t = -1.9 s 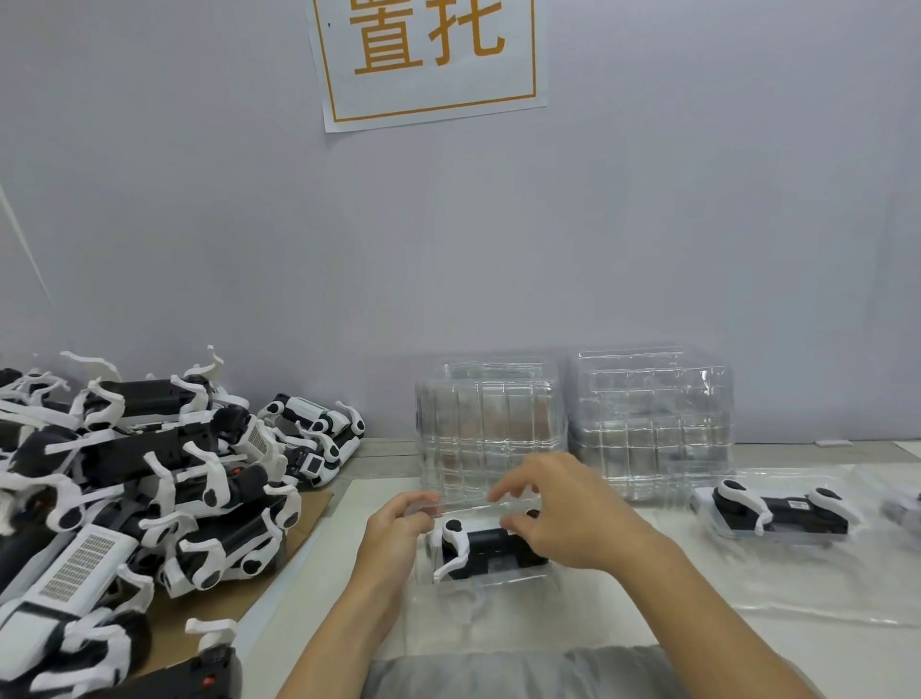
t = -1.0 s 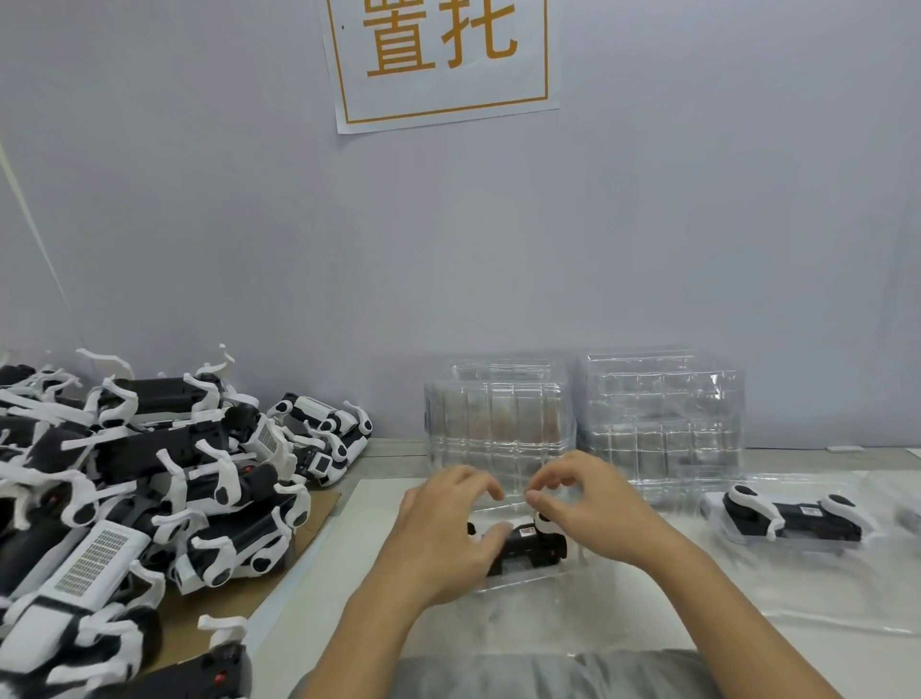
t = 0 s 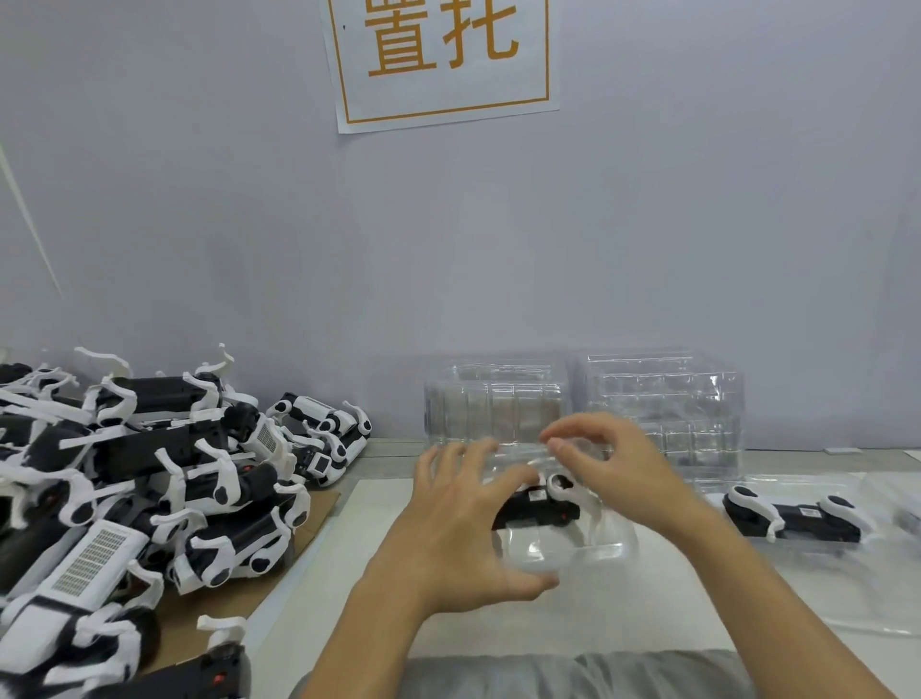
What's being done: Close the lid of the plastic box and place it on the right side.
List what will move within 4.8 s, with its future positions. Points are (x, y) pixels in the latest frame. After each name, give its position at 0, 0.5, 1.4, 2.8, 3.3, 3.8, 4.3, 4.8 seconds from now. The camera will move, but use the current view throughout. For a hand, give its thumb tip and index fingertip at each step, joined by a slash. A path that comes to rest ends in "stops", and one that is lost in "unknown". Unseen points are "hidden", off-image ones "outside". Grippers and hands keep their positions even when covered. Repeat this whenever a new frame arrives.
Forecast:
black-and-white robot dog toy: (527, 506) (502, 406) (491, 331) (424, 331) (428, 329) (464, 359) (501, 388) (495, 390)
clear plastic box tray: (538, 530) (512, 423) (503, 347) (405, 348) (404, 348) (447, 376) (484, 411) (480, 412)
left hand: (558, 581)/(542, 474) (532, 510)/(524, 395) (556, 403)/(501, 321) (336, 341)/(435, 346) (330, 344)/(420, 339) (361, 347)/(441, 330) (425, 375)/(487, 372) (405, 358)/(477, 384)
right hand: (547, 442)/(536, 436) (556, 392)/(560, 343) (648, 297)/(597, 267) (466, 400)/(467, 397) (466, 407)/(460, 365) (494, 358)/(487, 354) (504, 343)/(510, 310) (500, 355)/(505, 319)

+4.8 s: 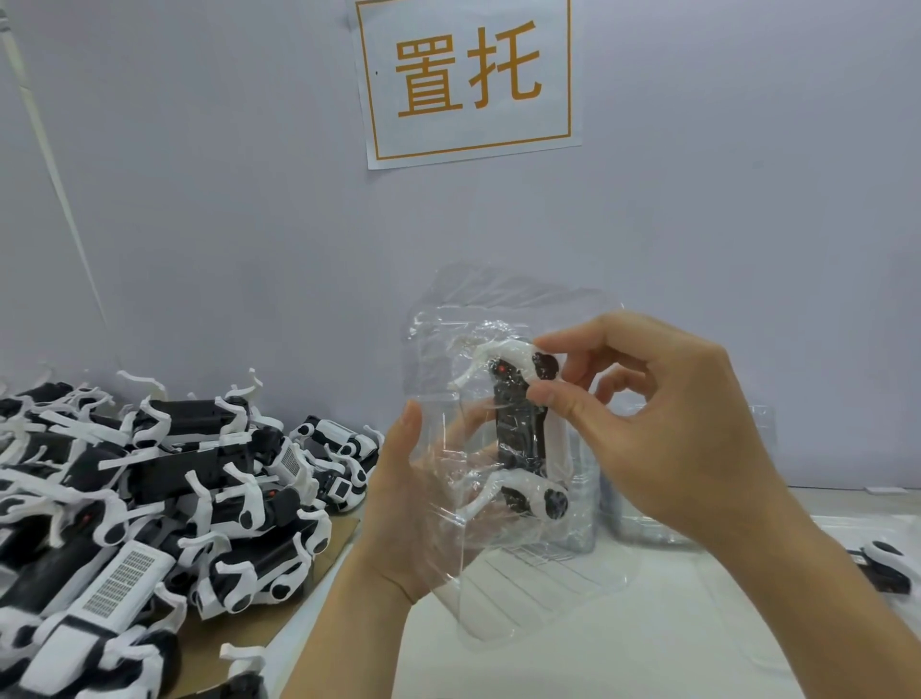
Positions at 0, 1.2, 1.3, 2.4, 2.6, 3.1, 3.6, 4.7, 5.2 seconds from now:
black-and-white robot dog toy: (521, 425) (474, 369) (470, 387) (518, 581) (515, 588) (523, 585) (553, 582) (843, 424) outside
clear plastic box tray: (507, 447) (460, 381) (474, 390) (536, 632) (536, 634) (539, 625) (560, 605) (824, 448) outside
left hand: (433, 391)/(503, 418) (436, 349)/(491, 363) (470, 348)/(491, 371) (478, 541)/(498, 536) (472, 543)/(493, 532) (465, 539)/(489, 529) (586, 645)/(559, 528) (557, 507)/(574, 507) (557, 567)/(578, 550)
right hand: (527, 391)/(532, 355) (517, 434)/(517, 418) (533, 440)/(511, 426) (477, 564)/(474, 547) (483, 602)/(485, 559) (491, 555)/(474, 549) (602, 521)/(596, 497) (849, 502)/(792, 373) outside

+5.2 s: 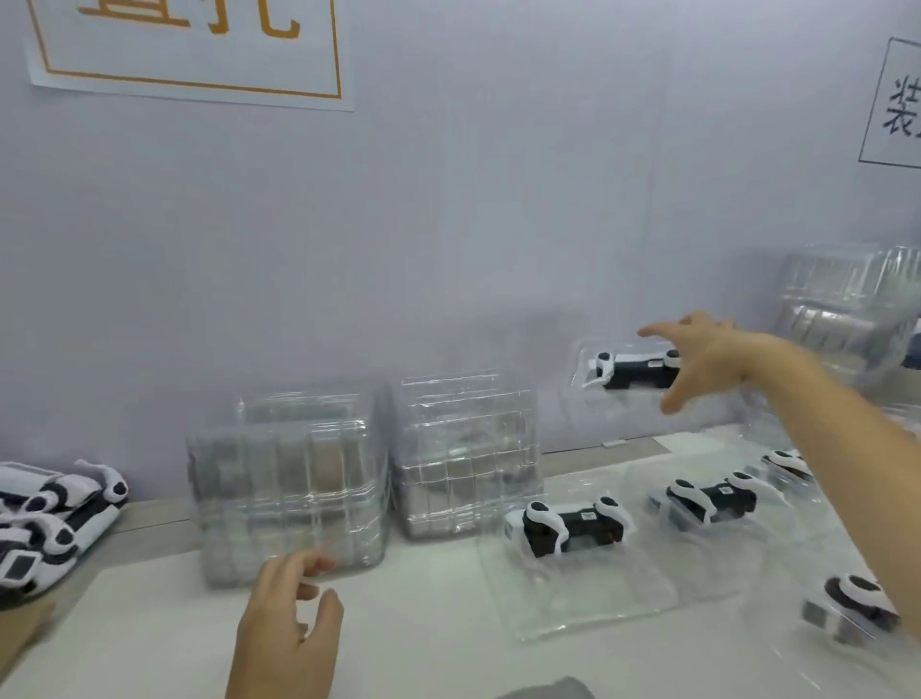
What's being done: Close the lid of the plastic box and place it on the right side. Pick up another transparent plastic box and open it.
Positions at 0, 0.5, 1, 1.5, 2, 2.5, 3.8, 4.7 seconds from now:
black-and-white robot dog toy: (636, 370) (594, 429) (622, 425) (653, 421) (671, 422) stops
clear plastic box tray: (633, 392) (594, 444) (622, 430) (650, 434) (668, 439) stops
clear plastic box tray: hidden hidden hidden hidden hidden hidden (290, 352) (386, 321)
stack of clear plastic trays: (463, 421) (463, 421) (463, 421) (463, 421) (463, 421) (463, 421) (271, 424) (296, 426)
left hand: (331, 598)/(349, 577) (329, 609)/(357, 560) (340, 598)/(370, 577) (357, 604)/(381, 594) (343, 611)/(380, 579) (341, 606)/(373, 565) (279, 458)/(290, 460) (256, 449)/(256, 479)
right hand: (659, 409)/(639, 329) (655, 461)/(593, 410) (552, 453)/(538, 447) (564, 450)/(552, 442) (589, 444)/(587, 432) (445, 424)/(446, 405) (336, 392)/(342, 361) (417, 349)/(425, 324)

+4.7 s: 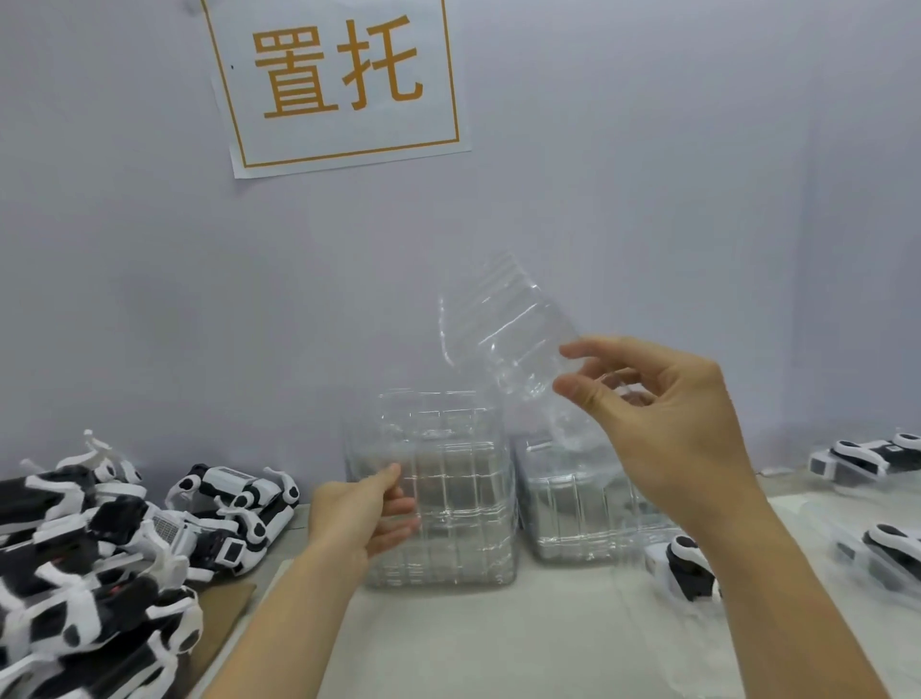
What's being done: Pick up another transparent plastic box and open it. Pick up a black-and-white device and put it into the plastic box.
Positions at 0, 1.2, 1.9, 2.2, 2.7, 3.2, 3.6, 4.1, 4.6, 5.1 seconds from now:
clear plastic box tray: (521, 353) (426, 679) stops
black-and-white robot dog toy: hidden outside (0, 579) (15, 581) (165, 534) (293, 506) (367, 531) (380, 534) (405, 503) (425, 522)
left hand: (400, 467)/(400, 494) (285, 557)/(284, 553) (99, 585)/(130, 555) (97, 547)/(133, 514) (111, 507)/(106, 492) (229, 470)/(206, 460) (303, 490)/(319, 431) (340, 471)/(346, 436) (378, 470)/(384, 452) (364, 583)/(371, 558)
right hand: (552, 378)/(560, 353) (394, 675)/(390, 656) (398, 616)/(391, 589) (399, 609)/(392, 584) (381, 594)/(374, 579) (373, 473)/(335, 546) (358, 504)/(339, 511) (382, 560)/(364, 533) (396, 516)/(404, 507) (420, 538)/(413, 525)

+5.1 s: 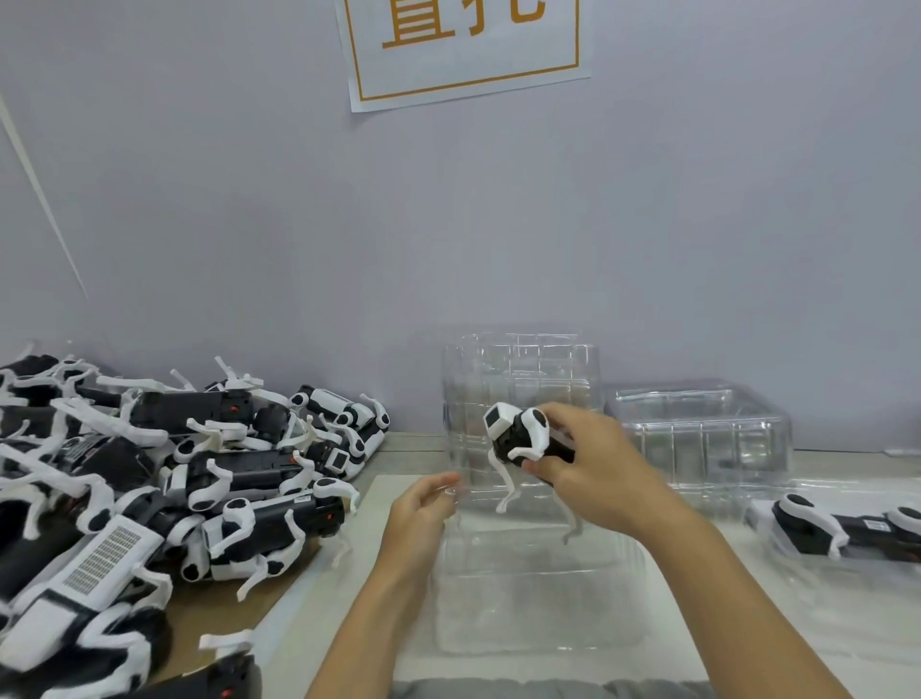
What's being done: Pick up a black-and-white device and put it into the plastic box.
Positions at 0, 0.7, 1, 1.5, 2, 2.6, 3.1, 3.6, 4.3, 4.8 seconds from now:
black-and-white robot dog toy: (532, 440) (495, 478) (498, 474) (490, 481) (499, 494) (512, 515) (512, 506) (514, 516) (519, 521) (517, 529)
left hand: (458, 497)/(464, 477) (468, 493)/(480, 490) (464, 501)/(479, 503) (466, 504)/(486, 493) (472, 513)/(492, 492) (456, 510)/(475, 488) (456, 509)/(479, 489) (471, 494)/(482, 494) (473, 491)/(483, 491) (473, 507)/(480, 491)
right hand: (520, 459)/(516, 445) (489, 498)/(479, 486) (503, 492)/(478, 477) (483, 504)/(462, 477) (498, 514)/(469, 488) (503, 536)/(493, 507) (499, 531)/(489, 495) (506, 542)/(490, 495) (500, 542)/(487, 499) (499, 545)/(482, 508)

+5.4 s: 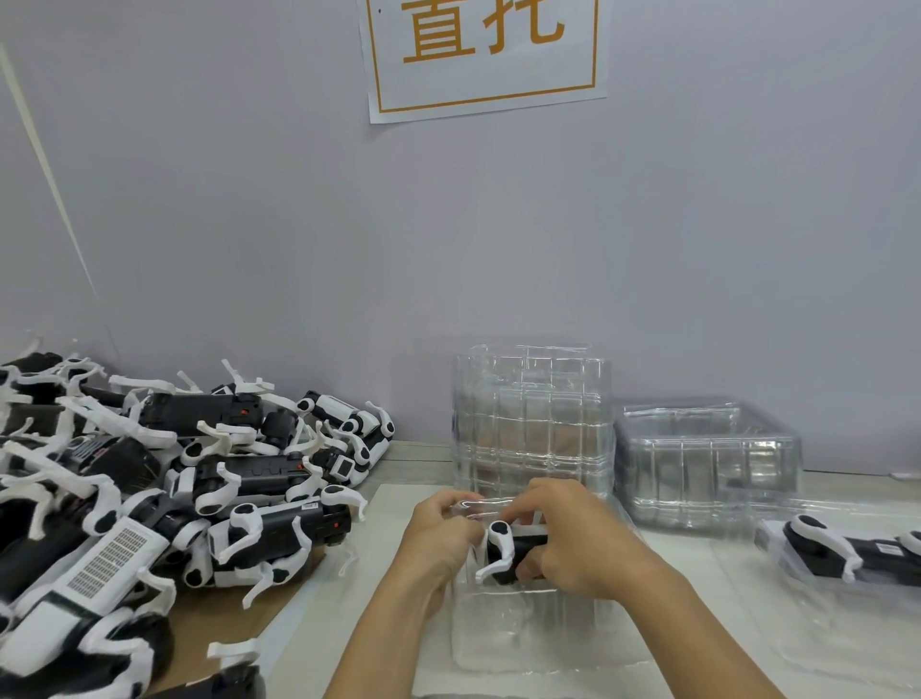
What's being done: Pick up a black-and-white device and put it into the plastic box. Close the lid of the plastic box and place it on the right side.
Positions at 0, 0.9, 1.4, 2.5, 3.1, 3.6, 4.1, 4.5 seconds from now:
left hand: (476, 544)/(486, 507) (477, 546)/(488, 506) (478, 543)/(489, 509) (476, 520)/(499, 509) (477, 518)/(496, 506) (475, 528)/(493, 508) (480, 522)/(492, 502) (463, 502)/(484, 487)
right hand: (511, 571)/(484, 526) (570, 513)/(568, 490) (591, 540)/(596, 527) (469, 536)/(481, 546) (493, 537)/(502, 528) (493, 538)/(502, 526) (573, 479)/(570, 479) (583, 509)/(585, 492)

